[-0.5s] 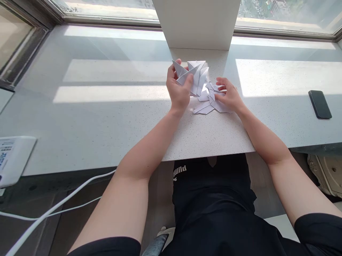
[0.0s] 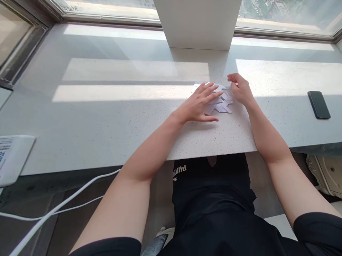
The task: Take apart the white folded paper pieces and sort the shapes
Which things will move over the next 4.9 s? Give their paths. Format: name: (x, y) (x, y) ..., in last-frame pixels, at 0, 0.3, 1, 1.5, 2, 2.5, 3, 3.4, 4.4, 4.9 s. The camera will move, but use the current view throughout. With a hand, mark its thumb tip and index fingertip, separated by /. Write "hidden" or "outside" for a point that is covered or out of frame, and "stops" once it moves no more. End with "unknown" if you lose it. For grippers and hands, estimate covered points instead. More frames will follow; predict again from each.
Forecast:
pile of white folded paper pieces: (219, 100) (216, 99) (208, 91) (208, 94) (205, 96) (209, 91) (209, 93) (209, 91) (204, 97) (211, 97)
left hand: (218, 122)/(224, 94) (216, 114)/(212, 76) (207, 86)/(202, 66) (213, 98)/(198, 66) (204, 86)/(185, 57) (211, 104)/(202, 75) (210, 102)/(202, 78) (211, 97)/(198, 66) (191, 79)/(184, 64) (218, 106)/(214, 83)
right hand: (223, 83)/(223, 75) (214, 96)/(219, 84) (212, 86)/(215, 71) (210, 90)/(210, 70) (207, 107)/(204, 86) (207, 104)/(210, 79) (212, 89)/(215, 87) (208, 92)/(210, 86) (216, 100)/(211, 95) (221, 83)/(218, 74)

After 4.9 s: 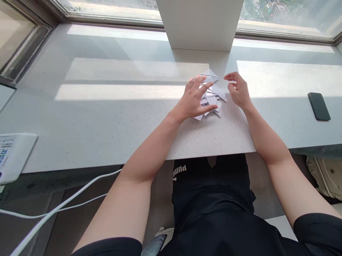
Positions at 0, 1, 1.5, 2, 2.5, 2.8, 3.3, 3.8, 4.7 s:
pile of white folded paper pieces: (212, 97) (215, 103) (189, 90) (129, 83) (133, 86) (133, 86) (133, 86) (136, 83) (208, 99)
left hand: (218, 106)/(214, 84) (223, 118)/(219, 88) (212, 97)/(207, 89) (162, 70)/(147, 74) (196, 92)/(194, 85) (195, 93)/(194, 84) (187, 84)/(185, 77) (137, 79)/(127, 77) (206, 98)/(204, 90)
right hand: (221, 84)/(219, 74) (215, 83)/(210, 78) (220, 76)/(217, 71) (224, 81)/(221, 77) (223, 90)/(226, 82) stops

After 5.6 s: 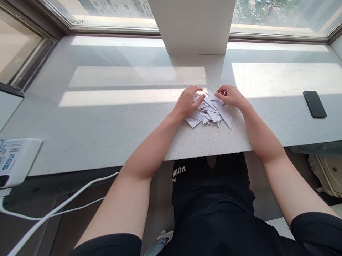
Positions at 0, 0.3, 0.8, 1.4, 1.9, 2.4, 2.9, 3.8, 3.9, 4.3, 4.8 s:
white folded paper square: hidden (218, 96) (214, 85) (194, 80) (194, 80) (194, 79) (198, 80) (194, 79) (194, 79) (192, 79) (190, 78)
white folded paper square: hidden hidden (203, 105) (203, 105) (201, 105) (201, 95) (207, 87) (197, 81) (197, 81) (195, 80) (192, 78)
narrow white folded paper piece: hidden hidden hidden hidden hidden (206, 107) (206, 107) (204, 106) (206, 105) (217, 91) (219, 93)
left hand: (204, 96)/(204, 91) (204, 97)/(204, 93) (203, 92)/(204, 91) (192, 79)/(187, 88) (191, 78)/(186, 88) (190, 79)/(187, 88) (196, 80)/(194, 88) (194, 78)/(188, 85) (193, 77)/(187, 85) (191, 78)/(186, 84) (188, 77)/(184, 84)
right hand: (214, 94)/(217, 95) (216, 94)/(220, 92) (214, 77)/(220, 80) (210, 89)/(212, 87) (203, 114)/(202, 107) (202, 90)/(205, 94) (201, 84)/(208, 83) (202, 111)/(206, 97) (204, 113)/(206, 100) (212, 96)/(215, 86) (202, 119)/(193, 107)

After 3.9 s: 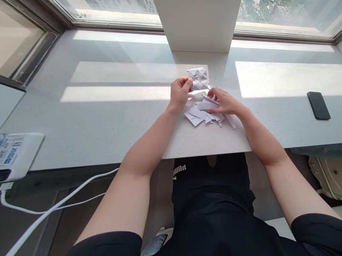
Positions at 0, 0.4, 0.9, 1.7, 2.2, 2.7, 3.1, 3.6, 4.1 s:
pile of white folded paper pieces: (208, 114) (208, 114) (207, 111) (211, 106) (218, 111) stops
white folded paper square: (197, 78) (195, 77) (192, 76) (191, 74) (195, 75) (193, 75) (196, 76) (205, 80) (210, 86)
white folded paper square: (199, 79) (198, 78) (195, 76) (194, 75) (197, 76) (195, 76) (198, 77) (207, 80) (210, 86)
white folded paper square: (193, 118) (193, 118) (193, 118) (201, 108) (203, 94) (206, 92) (208, 90) (212, 89) (210, 88)
narrow white folded paper piece: (208, 104) (219, 90) (222, 91) (222, 91) hidden hidden hidden hidden hidden
left hand: (196, 75)/(190, 83) (194, 76)/(189, 82) (191, 75)/(186, 82) (189, 73)/(186, 82) (194, 77)/(189, 83) (193, 71)/(187, 82) (195, 74)/(189, 83) (205, 81)/(200, 88) (208, 86)/(203, 90)
right hand: (206, 112)/(208, 99) (215, 95)/(217, 85) (203, 118)/(195, 105) (203, 118)/(199, 107) (203, 91)/(205, 88) unknown

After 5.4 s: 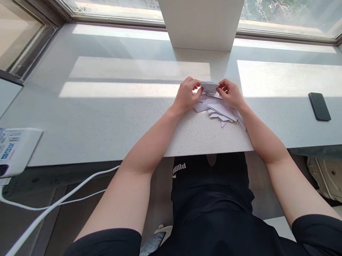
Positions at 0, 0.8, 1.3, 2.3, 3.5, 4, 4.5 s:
white folded paper square: (209, 87) (210, 88) (211, 88) (210, 88) (222, 57) stops
white folded paper square: (209, 87) (210, 88) (211, 88) (210, 88) (222, 57) stops
white folded paper square: (209, 88) (210, 89) (211, 88) (210, 88) (222, 56) stops
left hand: (207, 84)/(203, 86) (207, 85)/(206, 85) (208, 87)/(205, 80) (202, 89)/(202, 93) (204, 87)/(206, 86) stops
right hand: (210, 89)/(215, 88) (211, 89)/(216, 90) (212, 88)/(217, 88) (212, 87)/(215, 86) (232, 59)/(232, 54) (236, 59)/(234, 53) (238, 57)/(236, 51)

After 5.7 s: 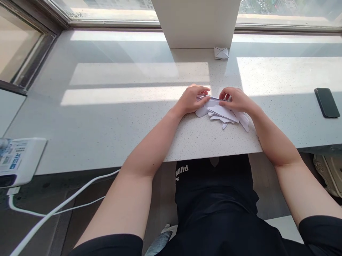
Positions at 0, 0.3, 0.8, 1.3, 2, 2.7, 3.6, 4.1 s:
white paper airplane: (213, 102) (213, 102) (213, 96) (213, 72) (207, 75) (195, 71) (194, 70) (200, 76)
white paper airplane: hidden hidden hidden (204, 110) (204, 110) (205, 109) (214, 91) (212, 76)
left hand: (207, 99)/(210, 94) (207, 99)/(208, 100) (207, 88)/(205, 89) (205, 81)/(203, 77) (208, 84)/(205, 82) (199, 76)/(197, 78) (203, 76)/(202, 77) (211, 81)/(210, 81)
right hand: (216, 105)/(219, 102) (218, 104)/(219, 101) (214, 101)/(217, 93) (217, 85)/(215, 82) (211, 99)/(212, 95) (215, 115)/(214, 107) (218, 101)/(224, 95) (216, 84)/(217, 88)

